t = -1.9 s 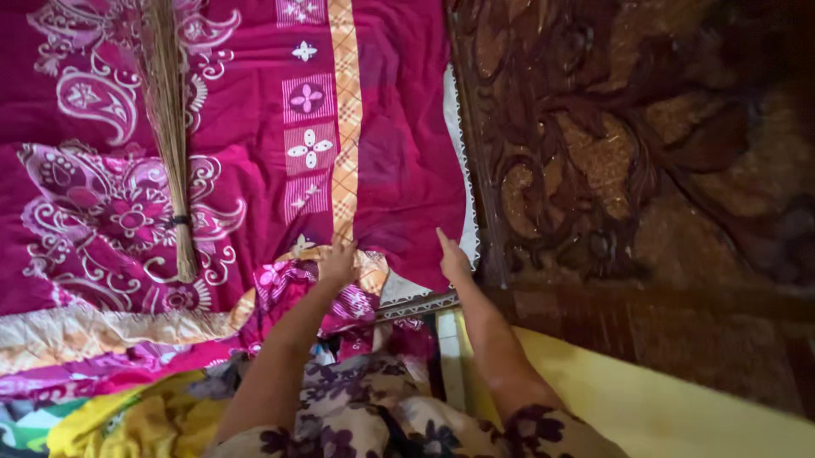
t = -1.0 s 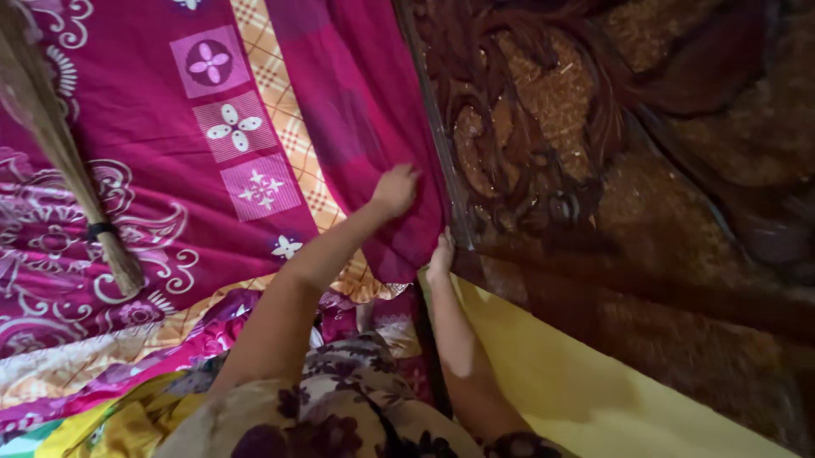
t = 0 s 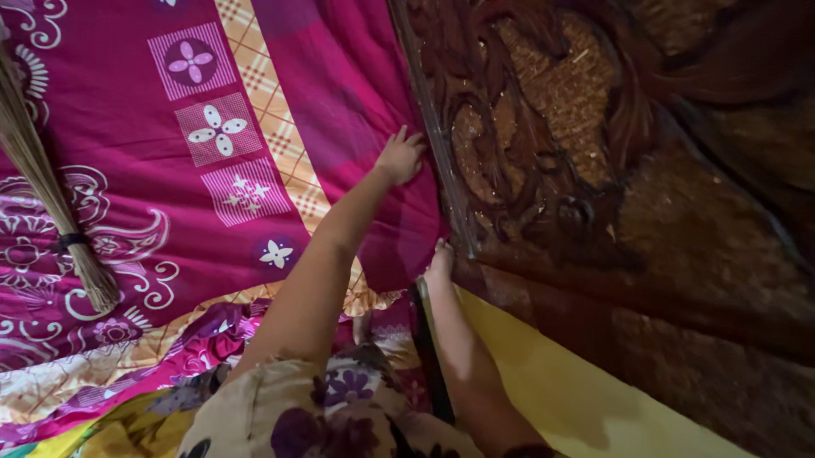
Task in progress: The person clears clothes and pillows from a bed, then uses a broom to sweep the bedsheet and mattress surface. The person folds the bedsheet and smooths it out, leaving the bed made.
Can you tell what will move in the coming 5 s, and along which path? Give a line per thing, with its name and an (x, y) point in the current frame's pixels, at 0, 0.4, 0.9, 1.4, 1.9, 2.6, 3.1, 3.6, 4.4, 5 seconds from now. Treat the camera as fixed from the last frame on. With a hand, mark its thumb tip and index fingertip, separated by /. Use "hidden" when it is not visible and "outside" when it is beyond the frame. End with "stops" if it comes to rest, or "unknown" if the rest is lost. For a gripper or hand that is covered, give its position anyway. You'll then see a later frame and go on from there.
straw hand broom: (32, 159) (32, 159) (32, 159) (32, 159) (32, 159) (32, 159) (32, 159) outside outside (150, 307)
magenta floral bedsheet: (223, 178) (223, 175) (236, 147) (224, 153) (148, 217) (136, 281) (97, 276) (15, 270) outside (19, 253)
left hand: (418, 163)/(422, 142) (392, 136)/(394, 104) (413, 104)/(408, 87) (399, 183)/(394, 154) (316, 365)/(327, 353) (261, 423)/(263, 420) (38, 370)/(23, 411) (55, 410)/(80, 409) outside (159, 312)/(151, 279)
right hand: (439, 232)/(428, 230) (437, 226)/(427, 221) (436, 224)/(425, 218) (439, 230)/(427, 223) (388, 266)/(371, 259) (388, 318)/(387, 315) (244, 289)/(245, 277) (79, 249)/(104, 243) (59, 366)/(77, 353) (291, 323)/(299, 315)

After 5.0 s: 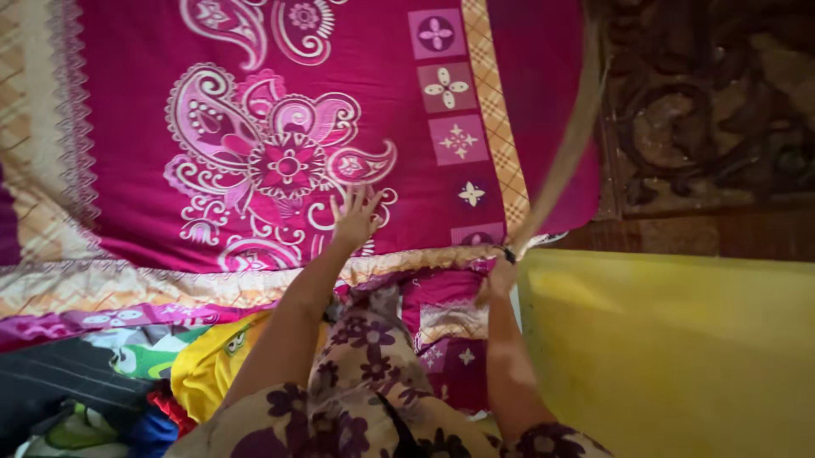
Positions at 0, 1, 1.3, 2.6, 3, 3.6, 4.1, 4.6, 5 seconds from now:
straw hand broom: (569, 153) (232, 217) (288, 146) (183, 42) outside outside outside (82, 66) (20, 268)
magenta floral bedsheet: (306, 146) (312, 136) (315, 130) (160, 89) (312, 118) stops
left hand: (381, 217)/(377, 191) (316, 235)/(290, 216) (243, 273)/(205, 274) (36, 297)/(49, 301) (37, 262)/outside (86, 240)/(45, 255) (101, 239)/(57, 256) (85, 240)/(34, 267) (39, 313)/(24, 339)
right hand: (492, 239)/(490, 238) (365, 271)/(370, 261) (354, 249)/(360, 245) (193, 156)/(205, 169) (121, 242)/(133, 234) (27, 249)/(38, 240) (46, 233)/(57, 231) (150, 190)/(159, 201) (181, 257)/(193, 245)

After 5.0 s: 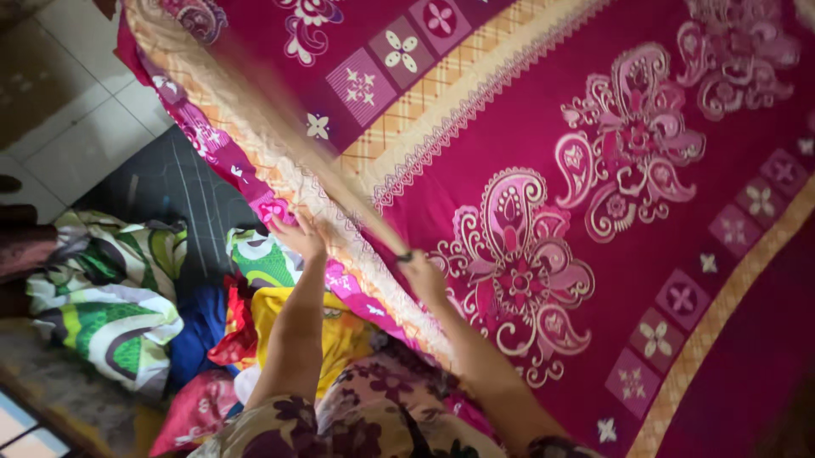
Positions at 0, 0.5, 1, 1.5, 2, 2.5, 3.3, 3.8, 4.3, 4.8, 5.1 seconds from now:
straw hand broom: (325, 176) (473, 196) (676, 260) (707, 240) (701, 108) (731, 96) (753, 114) (596, 75) (605, 107) (562, 130) (497, 126)
left hand: (296, 206)/(265, 206) (370, 205)/(352, 181) (550, 222)/(555, 192) (573, 202)/(578, 182) (562, 202)/(567, 183) (552, 208)/(557, 189) (552, 207)/(556, 187) (557, 206)/(562, 186) (567, 200)/(575, 179) (498, 210)/(496, 187) (375, 221)/(360, 189)
right hand: (403, 264)/(413, 261) (444, 301)/(446, 305) (578, 322)/(577, 328) (634, 299)/(628, 304) (673, 190)/(668, 192) (699, 129)/(689, 137) (713, 148)/(714, 153) (583, 143)/(583, 143) (599, 155)/(594, 160) (525, 197)/(520, 206) (478, 219)/(479, 223)

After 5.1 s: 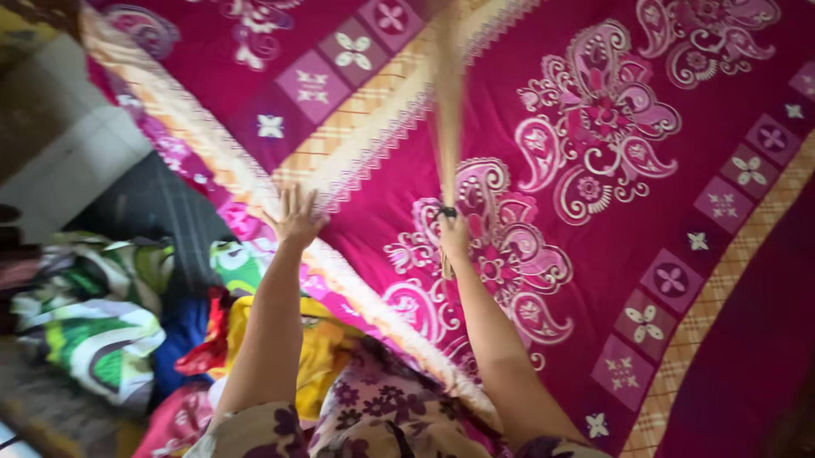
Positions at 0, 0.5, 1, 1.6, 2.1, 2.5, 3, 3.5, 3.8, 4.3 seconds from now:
straw hand broom: (447, 114) (318, 82) (349, 93) (288, 39) (356, 25) outside outside outside outside outside
left hand: (334, 218)/(318, 187) (283, 218)/(266, 195) (214, 187)/(209, 185) (213, 82)/(223, 59) (181, 88)/(188, 88) (140, 30)/(142, 35) (140, 43)/(146, 47) outside outside outside
right hand: (438, 209)/(441, 214) (344, 189)/(353, 196) (325, 182)/(330, 194) (307, 162)/(321, 168) (297, 93)/(293, 106) (234, 82)/(246, 94) (147, 61)/(167, 75) (150, 24)/(150, 38) outside/(146, 4) outside

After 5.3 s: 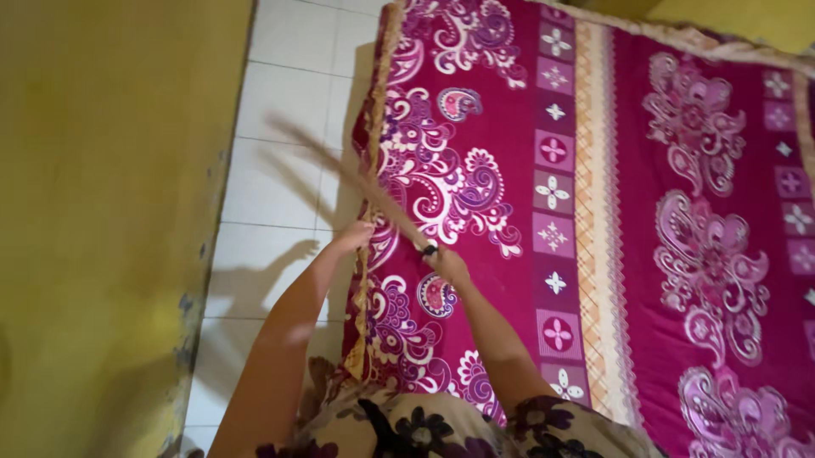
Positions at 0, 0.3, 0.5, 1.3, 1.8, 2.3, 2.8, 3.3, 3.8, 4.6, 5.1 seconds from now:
straw hand broom: (363, 188) (538, 207) (550, 236) (596, 181) (549, 43) (545, 26) (643, 162) (702, 87) (632, 33) (564, 94) (518, 82)
left hand: (378, 227)/(381, 231) (383, 211)/(389, 211) (376, 179)/(377, 183) (406, 96)/(408, 102) (456, 51)/(456, 57) (514, 35)/(520, 20) (532, 57)/(540, 39) (528, 63)/(533, 49) (526, 66)/(531, 54) (466, 2)/outside (418, 7)/outside
right hand: (424, 254)/(435, 255) (472, 266)/(474, 274) (453, 242)/(449, 249) (520, 162)/(510, 166) (502, 92)/(506, 106) (507, 84)/(509, 98) (586, 134)/(580, 144) (628, 76)/(623, 88) (582, 44)/(579, 57) (475, 70)/(474, 81) (432, 85)/(429, 100)

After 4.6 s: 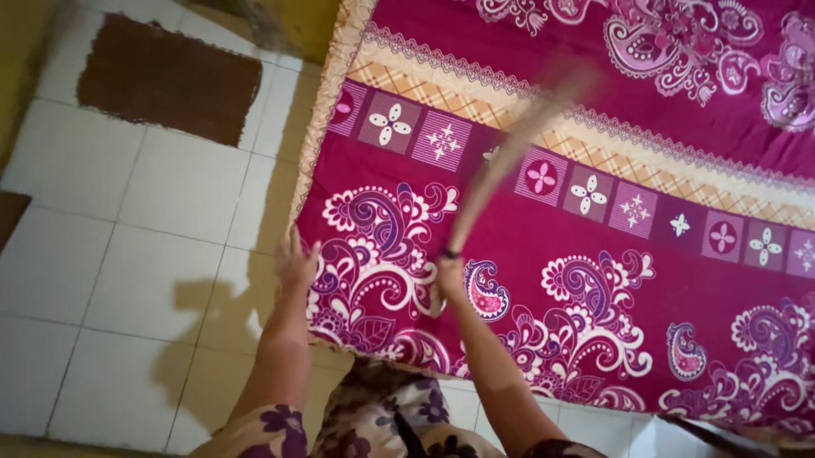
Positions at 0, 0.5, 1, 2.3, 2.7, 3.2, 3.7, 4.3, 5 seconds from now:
straw hand broom: (503, 159) (483, 219) (350, 366) (546, 347) (777, 451) (813, 446) (705, 277) outside (788, 334)
left hand: (321, 242)/(295, 224) (337, 320)/(302, 303) (350, 384)/(320, 384) (500, 356)/(495, 338) (597, 362)/(604, 339) (623, 371)/(627, 345) (659, 331)/(652, 307) (705, 339)/(688, 317) (787, 402)/(775, 390)
right hand: (438, 258)/(443, 257) (474, 332)/(484, 332) (418, 409)/(426, 397) outside outside outside (709, 375)/(707, 377) outside (805, 424)/(780, 429)

